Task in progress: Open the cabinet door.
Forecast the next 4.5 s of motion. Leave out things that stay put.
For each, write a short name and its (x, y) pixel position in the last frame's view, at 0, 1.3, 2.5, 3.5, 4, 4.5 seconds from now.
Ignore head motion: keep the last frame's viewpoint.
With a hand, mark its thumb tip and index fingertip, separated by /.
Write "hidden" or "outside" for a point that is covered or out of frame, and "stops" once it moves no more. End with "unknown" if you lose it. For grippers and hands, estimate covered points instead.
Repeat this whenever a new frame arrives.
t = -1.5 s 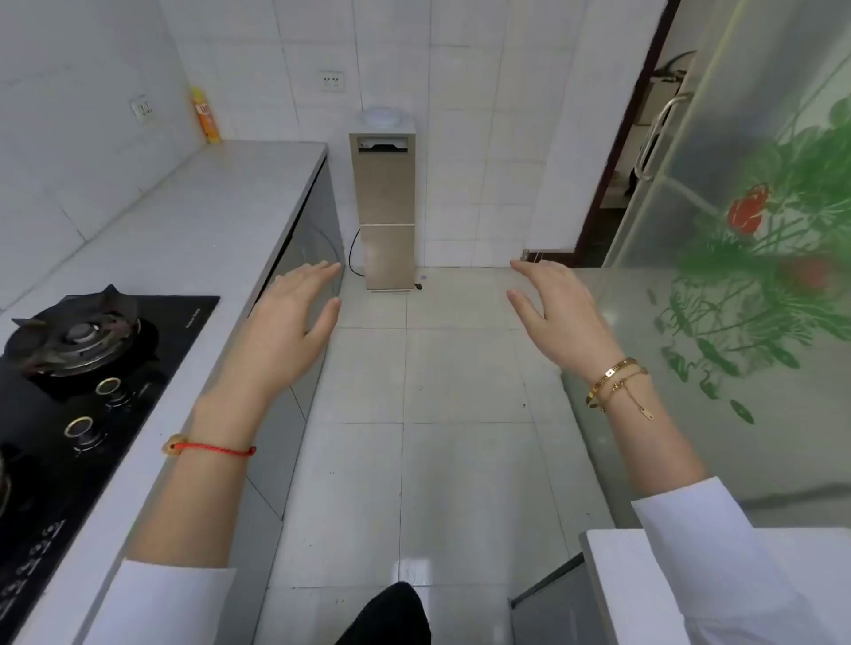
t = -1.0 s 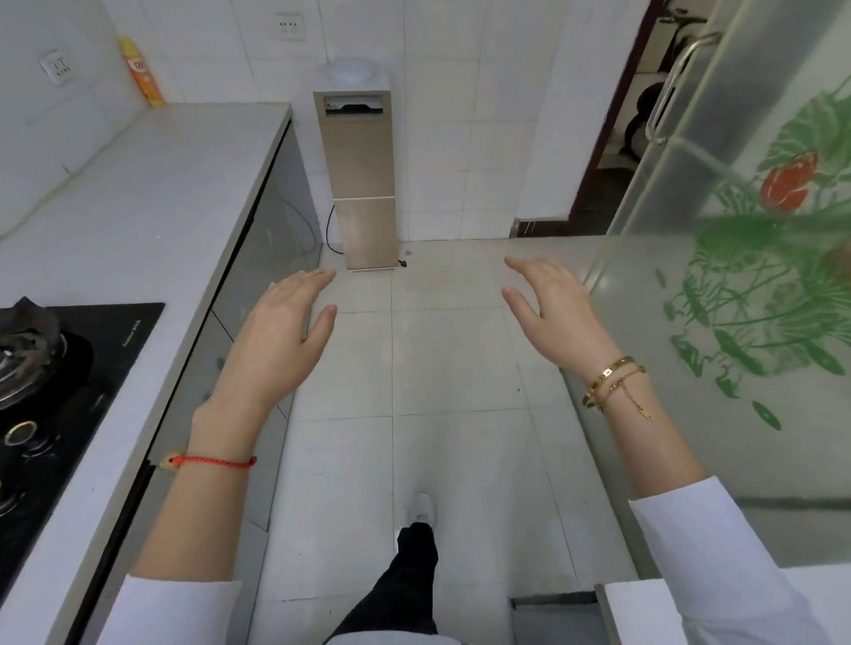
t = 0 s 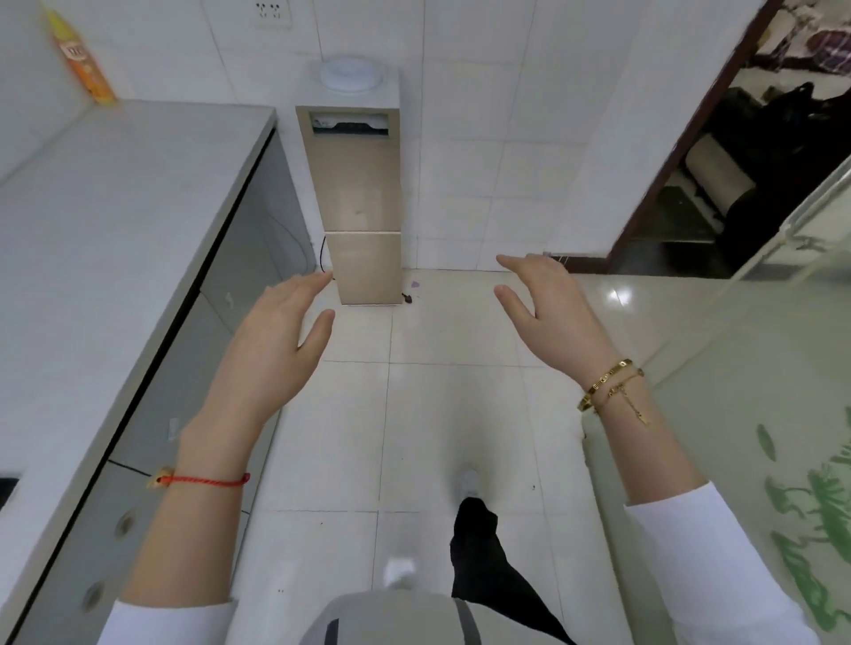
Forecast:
grey cabinet door with black trim (left-hinged): (186, 388) (186, 388) (186, 388) (186, 388) (186, 388) (218, 385)
left hand: (325, 314)/(329, 274) (265, 167)/(238, 154) (226, 171)/(192, 168) (249, 317)/(231, 315) (224, 306)/(207, 302) (196, 294)/(187, 291)
right hand: (501, 286)/(502, 259) (306, 103)/(288, 96) (222, 124)/(197, 125) (238, 273)/(220, 269) (229, 274)/(209, 267) (218, 278)/(197, 269)

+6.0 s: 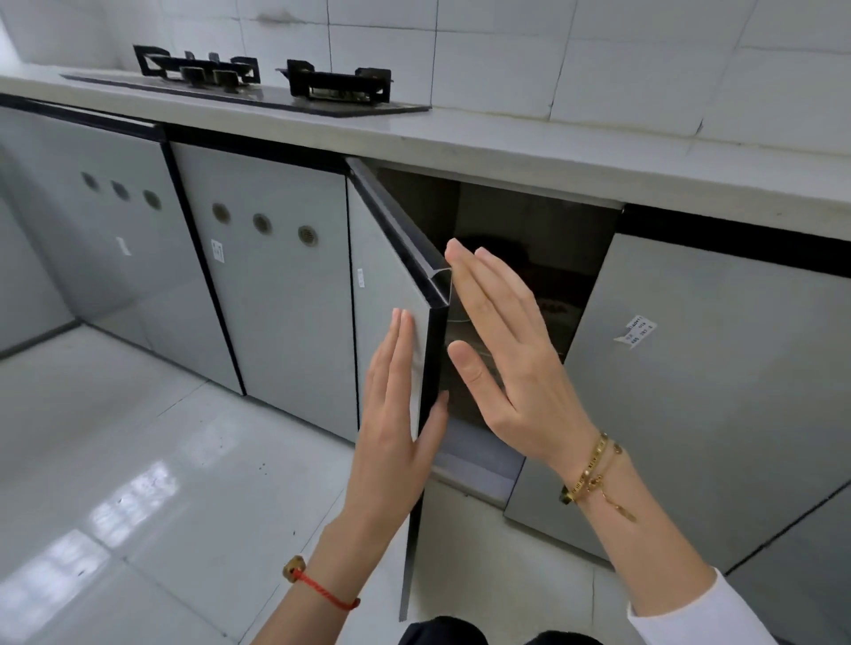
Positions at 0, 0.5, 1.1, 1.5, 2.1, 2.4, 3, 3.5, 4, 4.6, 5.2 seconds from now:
grey cabinet door with black trim (left-hinged): (386, 386) (313, 417) (274, 390) (276, 393) (276, 359) stops
grey cabinet door with black trim (right-hinged): (691, 412) (691, 412) (691, 412) (691, 412) (691, 412) (691, 412) (691, 412) (720, 426) (721, 500) outside outside
left hand: (446, 388)/(407, 316) (254, 383)/(220, 318) (109, 344)/(74, 286) (120, 351)/(71, 288) (289, 329)/(243, 263) (426, 327)/(410, 272) (590, 295)/(575, 251) (602, 299)/(605, 271) (658, 389)/(656, 363) outside outside
right hand: (449, 332)/(456, 255) (232, 327)/(221, 242) (59, 289)/(34, 199) (85, 296)/(66, 206) (277, 299)/(282, 224) (440, 306)/(455, 241) (629, 275)/(657, 222) (629, 275)/(656, 221) (697, 345)/(739, 270) outside unknown

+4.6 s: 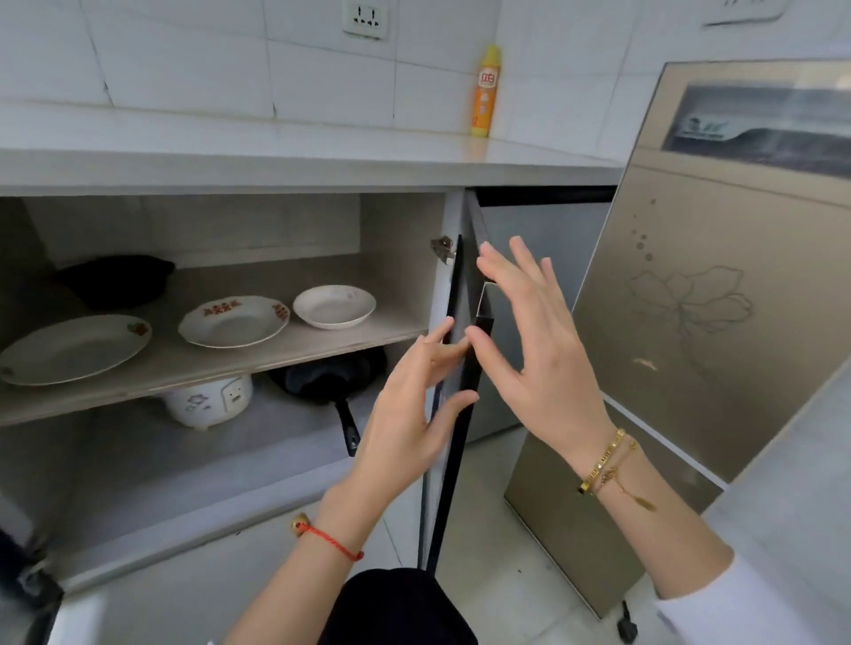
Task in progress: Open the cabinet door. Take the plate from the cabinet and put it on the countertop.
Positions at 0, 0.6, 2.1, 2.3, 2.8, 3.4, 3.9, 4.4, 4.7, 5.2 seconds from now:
grey cabinet door with black trim (right-hinged): (461, 392) (538, 374) (525, 442) stops
white plate with orange fruit print: (73, 348) (73, 348) (73, 348) (73, 348) (73, 348) (73, 348) (78, 342) (79, 342) (83, 359) (121, 438)
left hand: (474, 390)/(466, 338) (619, 399)/(615, 333) (463, 340)/(447, 276) (329, 340)/(308, 277) (42, 396)/outside (6, 362)/outside (22, 368)/outside (21, 379)/(15, 378) (23, 402)/outside (55, 507)/(26, 462)
right hand: (474, 318)/(487, 254) (656, 321)/(689, 259) (516, 283)/(521, 229) (413, 290)/(413, 239) (225, 337)/(219, 304) (137, 321)/(137, 306) (136, 333)/(146, 326) (141, 334)/(146, 328) (150, 348)/(149, 342) (197, 425)/(186, 403)

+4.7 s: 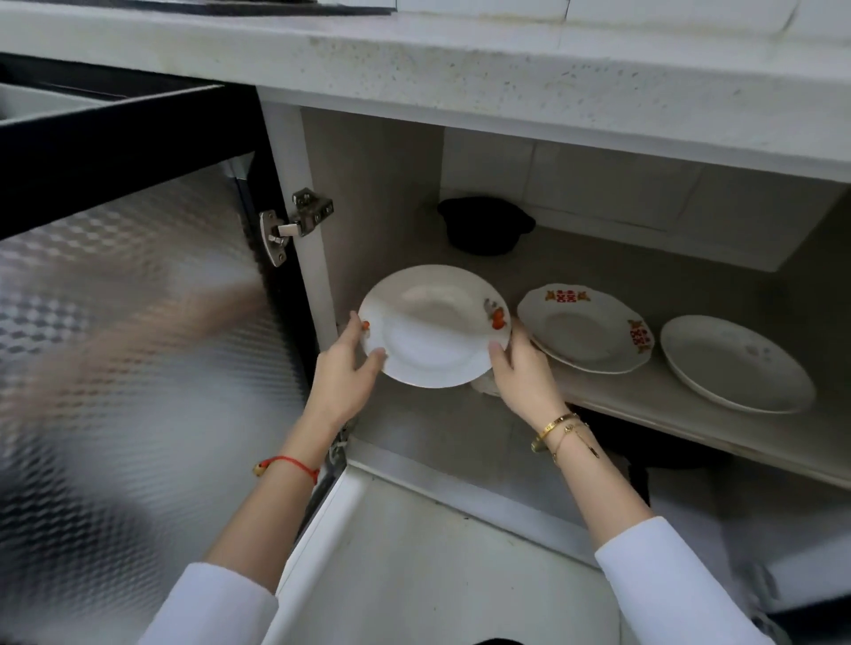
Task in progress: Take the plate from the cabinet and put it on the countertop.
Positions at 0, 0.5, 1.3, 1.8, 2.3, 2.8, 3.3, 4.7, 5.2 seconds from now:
white plate with orange fruit print: (435, 326) (435, 458) (421, 495) (416, 299) hidden outside outside (496, 4) outside
left hand: (380, 351)/(354, 311) (360, 499)/(359, 454) (338, 544)/(318, 476) (176, 370)/(149, 256) unknown
right hand: (493, 344)/(494, 332) (509, 490)/(508, 449) (500, 545)/(510, 485) (623, 390)/(636, 253) unknown

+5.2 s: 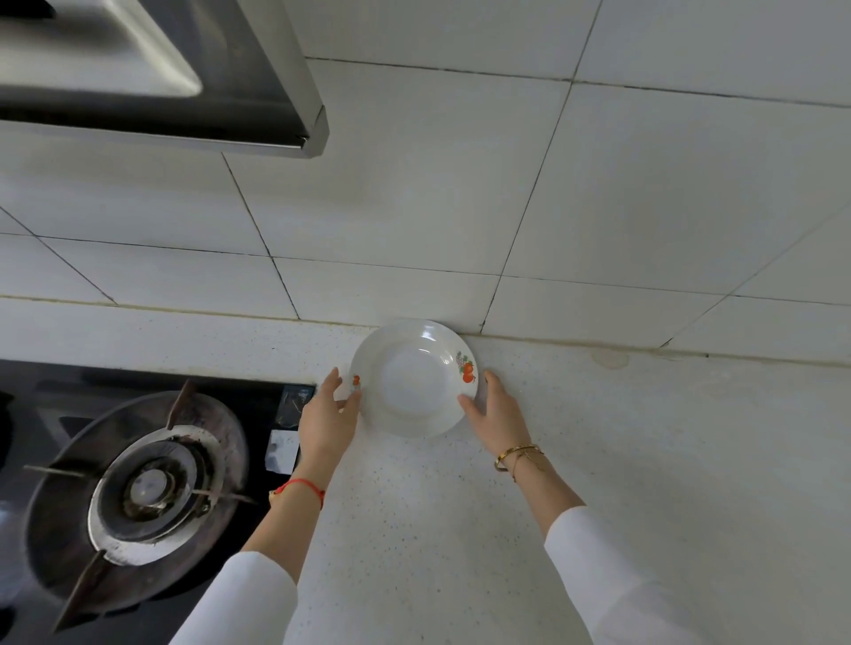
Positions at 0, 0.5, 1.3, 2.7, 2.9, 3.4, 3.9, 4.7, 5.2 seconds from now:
left hand: (359, 387)/(335, 365) (361, 397)/(349, 358) outside unknown
right hand: (460, 395)/(482, 370) (503, 409)/(519, 370) outside unknown

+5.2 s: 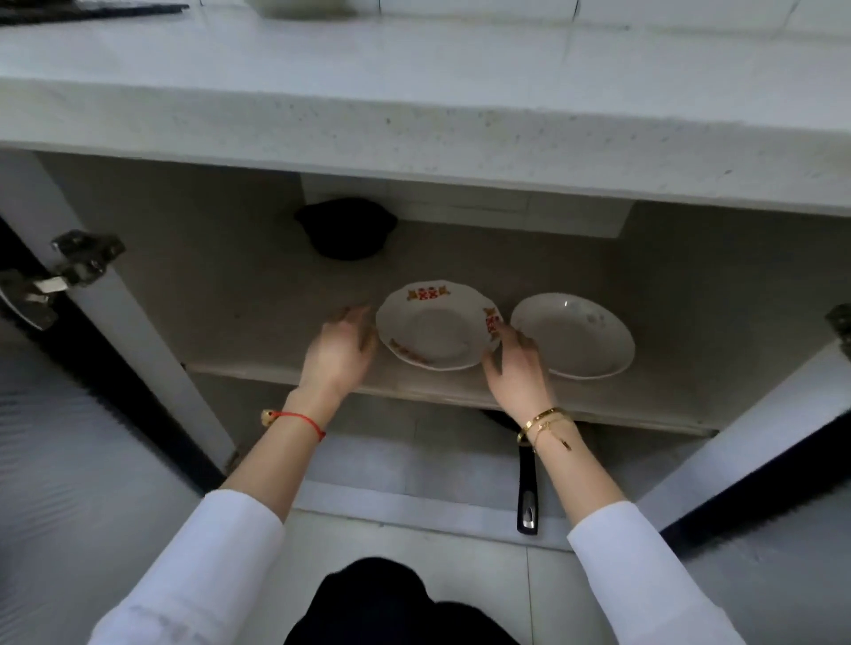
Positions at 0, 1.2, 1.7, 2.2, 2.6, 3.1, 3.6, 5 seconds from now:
scalloped plate with red pattern: (439, 324) (433, 356) (429, 415) (408, 487) (396, 467) (394, 421) hidden outside
left hand: (373, 333)/(372, 305) (387, 380)/(382, 351) (372, 440)/(345, 384) (343, 511)/(304, 440) (336, 494)/(299, 429) (314, 462)/(291, 393) unknown
right hand: (487, 350)/(498, 317) (490, 380)/(489, 376) (494, 441)/(509, 387) (486, 508)/(509, 442) (475, 497)/(496, 434) (480, 491)/(512, 418) unknown

